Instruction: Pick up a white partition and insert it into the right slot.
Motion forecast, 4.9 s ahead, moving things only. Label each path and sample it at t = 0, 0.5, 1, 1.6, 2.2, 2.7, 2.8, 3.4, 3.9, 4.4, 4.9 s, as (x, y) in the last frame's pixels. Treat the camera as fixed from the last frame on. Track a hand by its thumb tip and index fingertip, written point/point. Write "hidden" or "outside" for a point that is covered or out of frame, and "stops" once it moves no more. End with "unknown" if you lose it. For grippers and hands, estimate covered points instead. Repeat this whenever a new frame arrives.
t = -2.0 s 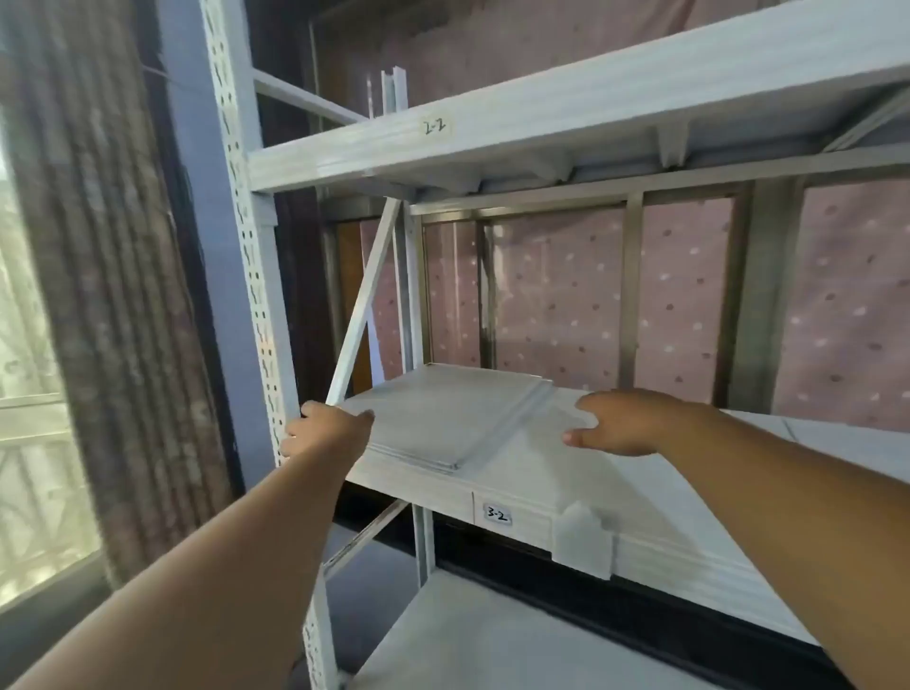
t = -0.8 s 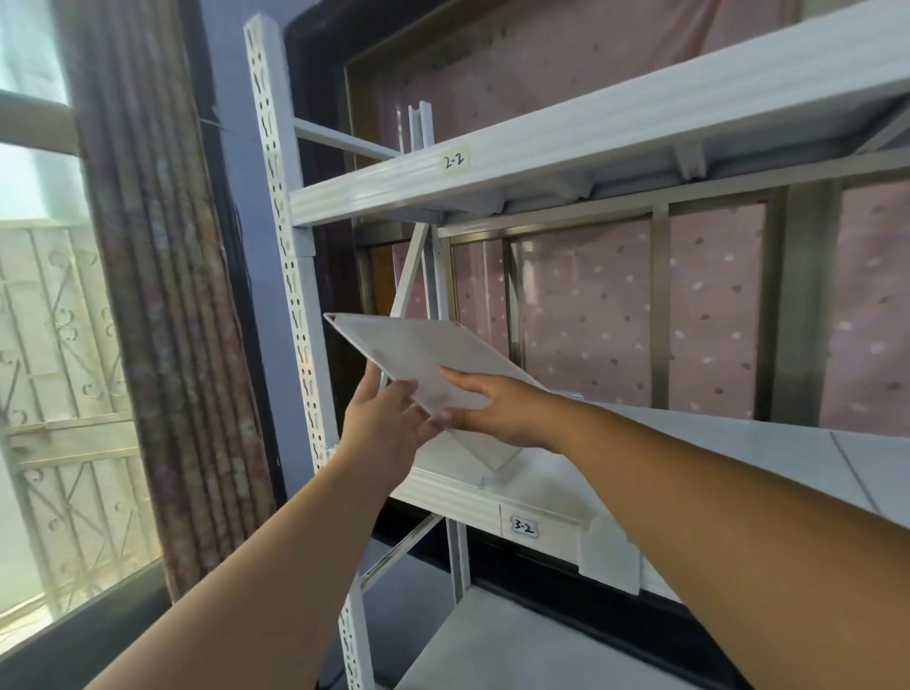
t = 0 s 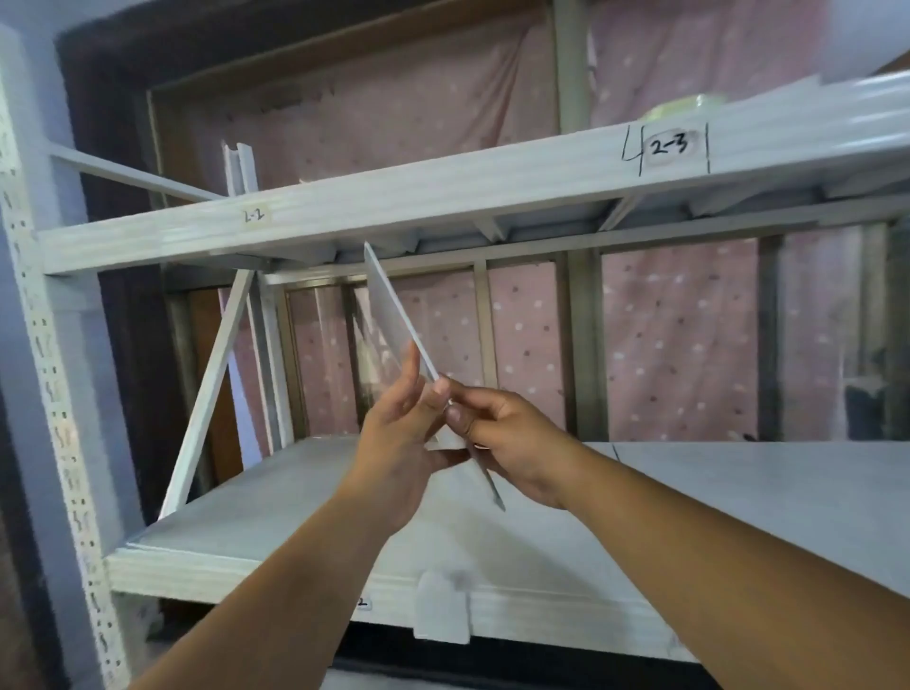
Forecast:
translucent white partition panel: (412, 363) (623, 324) (886, 319) outside outside outside outside outside outside outside outside
left hand: (451, 384)/(428, 347) (711, 377)/(664, 317) outside outside outside outside outside outside unknown
right hand: (445, 410)/(428, 383) (684, 402)/(656, 366) outside outside outside outside outside outside outside outside outside

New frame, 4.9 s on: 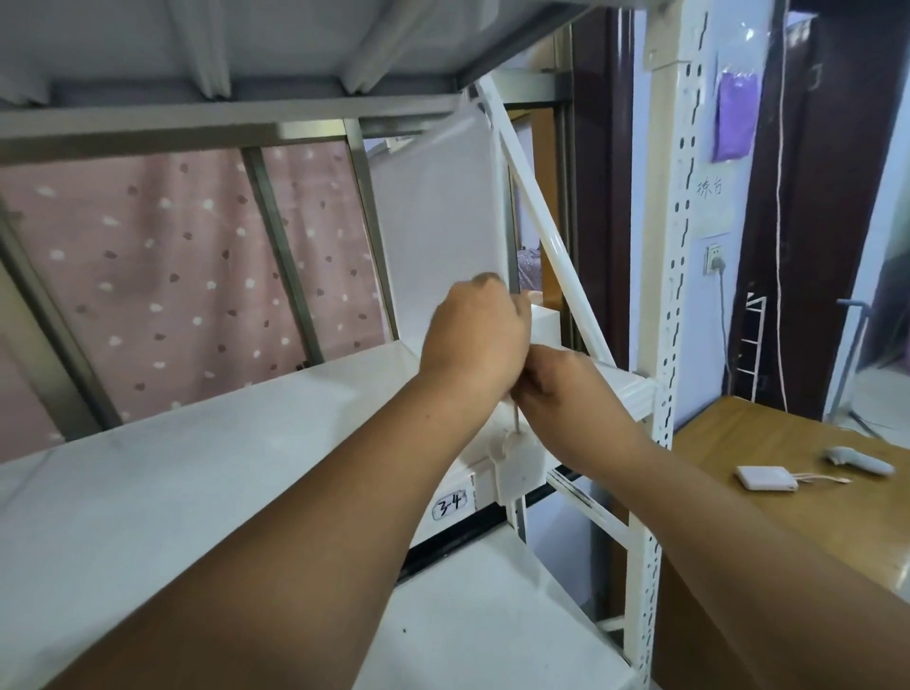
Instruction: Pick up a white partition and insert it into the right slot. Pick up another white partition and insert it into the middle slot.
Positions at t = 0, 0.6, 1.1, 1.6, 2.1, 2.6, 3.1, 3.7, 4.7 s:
translucent white partition panel: (448, 256) (418, 266) (331, 298) stops
left hand: (508, 289)/(500, 314) (520, 336)/(501, 375) (258, 431)/(240, 402) outside unknown
right hand: (520, 376)/(514, 398) (520, 390)/(505, 406) (316, 419)/(365, 405) outside/(1, 448) outside unknown

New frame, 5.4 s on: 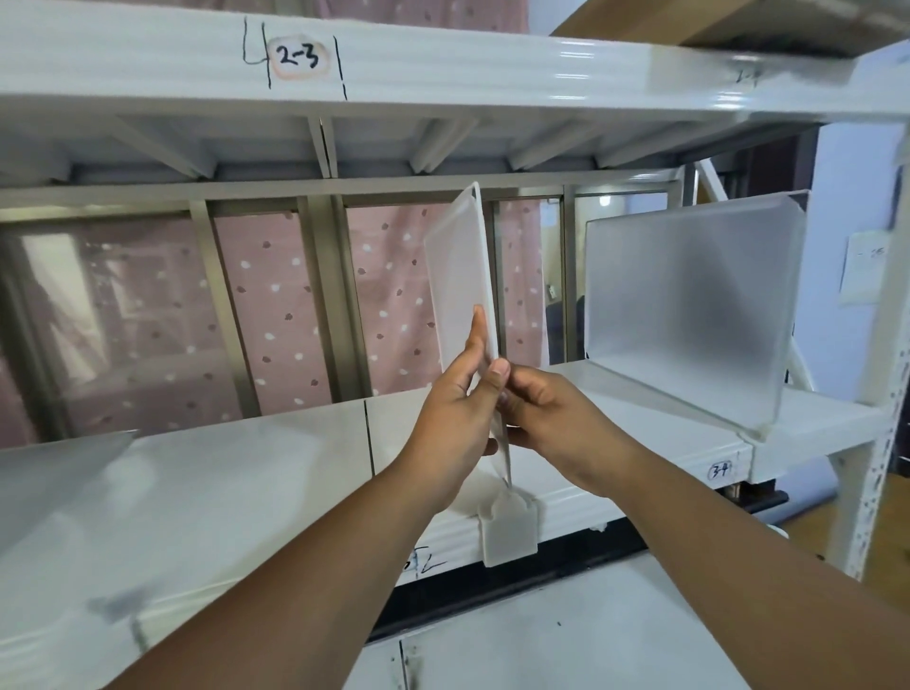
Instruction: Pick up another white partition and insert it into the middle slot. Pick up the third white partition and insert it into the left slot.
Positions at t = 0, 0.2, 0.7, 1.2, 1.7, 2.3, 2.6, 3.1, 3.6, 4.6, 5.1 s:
translucent white partition panel: (466, 313) (464, 314) (467, 311) (469, 322) (467, 333) (440, 343) stops
translucent white partition panel: (43, 484) (43, 484) (43, 484) (43, 484) (43, 484) (43, 484) (43, 484) (43, 484) outside (4, 387) (45, 384)
right hand: (491, 386)/(463, 383) (488, 388)/(460, 384) (492, 394)/(465, 390) (500, 421)/(473, 403) (497, 441)/(471, 403) (324, 427)/(315, 365) (200, 462)/(166, 409) outside outside outside (3, 511)/outside

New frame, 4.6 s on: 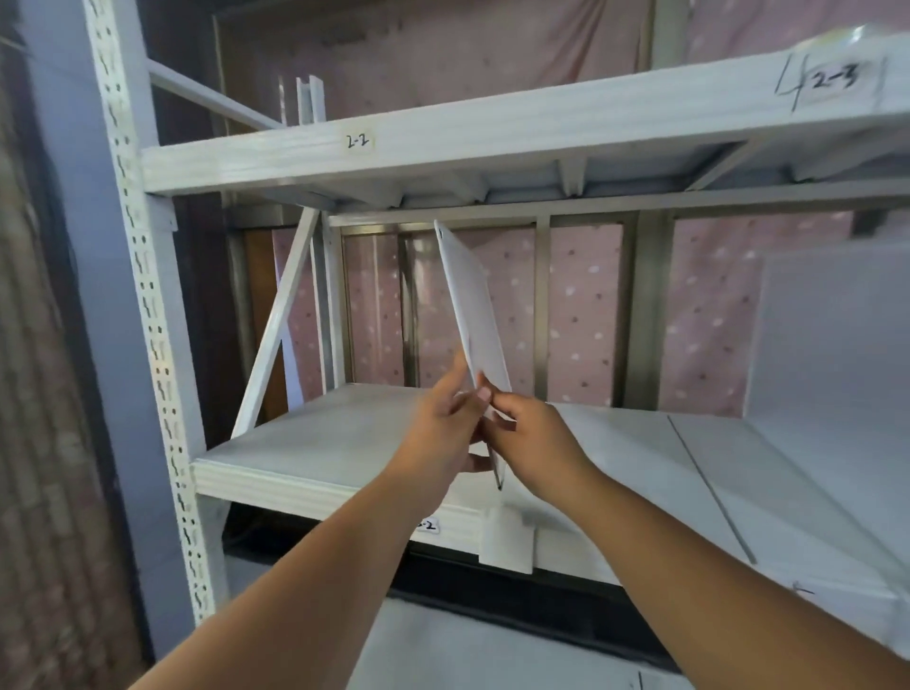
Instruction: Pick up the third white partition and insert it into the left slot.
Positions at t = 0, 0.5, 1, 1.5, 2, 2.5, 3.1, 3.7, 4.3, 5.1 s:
translucent white partition panel: (476, 341) (497, 344) (503, 337) (528, 343) (524, 344) (527, 351) (522, 344) (473, 346) (450, 347) (561, 360)
white plastic slot clip: (508, 538) (508, 538) (508, 538) (508, 538) (508, 538) (508, 537) (505, 536) (449, 524) (418, 517) (438, 525)
left hand: (487, 386)/(490, 348) (505, 399)/(511, 355) (507, 398)/(514, 346) (522, 419)/(528, 437) (523, 420)/(527, 449) (492, 545)/(491, 515) (503, 546)/(519, 524) (445, 534)/(465, 519) (414, 527)/(444, 515) (740, 583)/(813, 612)
right hand: (473, 406)/(457, 386) (491, 423)/(484, 388) (494, 435)/(487, 403) (498, 467)/(502, 434) (502, 462)/(487, 439) (516, 527)/(523, 480) (524, 530)/(526, 503) (459, 518)/(512, 503) (419, 518)/(491, 500) (861, 583)/(817, 547)

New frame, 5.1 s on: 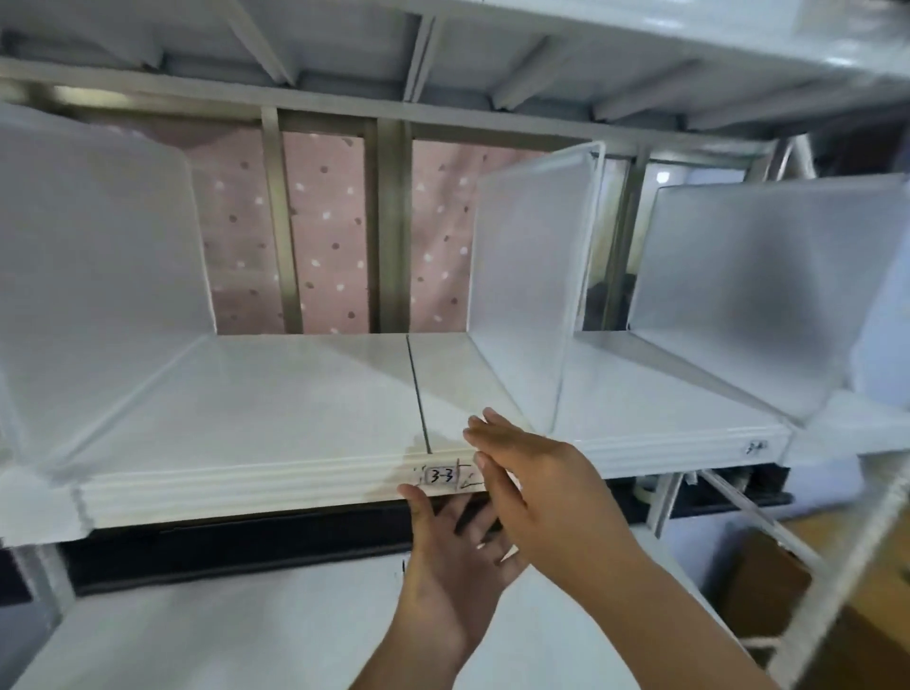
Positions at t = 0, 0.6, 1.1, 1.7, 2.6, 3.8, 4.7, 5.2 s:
translucent white partition panel: (529, 285) (529, 285) (532, 280) (507, 281) (449, 276) (433, 284) hidden hidden
white plastic slot clip: hidden (543, 464) (541, 466) (516, 468) (454, 476) (431, 478) hidden hidden
left hand: (416, 474)/(481, 478) (452, 472)/(563, 466) (473, 468)/(562, 476) (431, 474)/(529, 487) (394, 476)/(464, 479) (473, 492)/(528, 498) (734, 438)/(752, 464) (741, 431)/(765, 434)
right hand: (482, 450)/(462, 428) (558, 470)/(547, 423) (560, 476)/(549, 424) (527, 469)/(552, 431) (457, 488)/(496, 430) (535, 450)/(547, 419) (822, 455)/(822, 399) (818, 436)/(815, 425)

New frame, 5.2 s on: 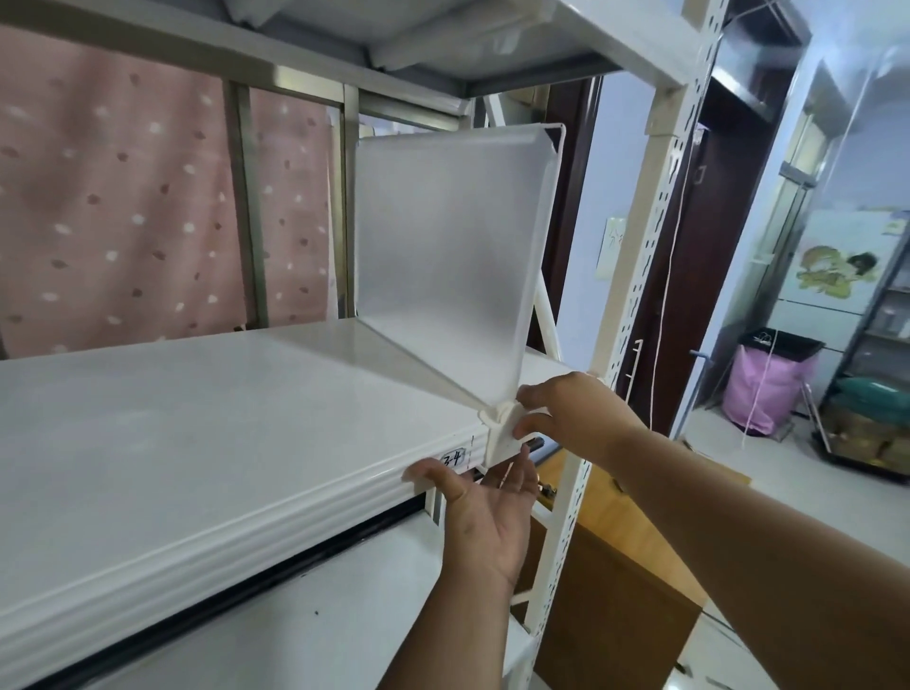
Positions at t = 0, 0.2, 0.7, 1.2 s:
translucent white partition panel: (448, 259) (448, 260) (431, 263) (418, 268)
white plastic slot clip: (502, 434) (500, 436) (483, 444) (476, 450)
left hand: (433, 445)/(474, 428) (430, 446)/(458, 435) (422, 461)/(457, 467) (420, 457)/(446, 452)
right hand: (516, 424)/(516, 408) (506, 427)/(514, 398) (485, 438)/(515, 400) (471, 446)/(515, 405)

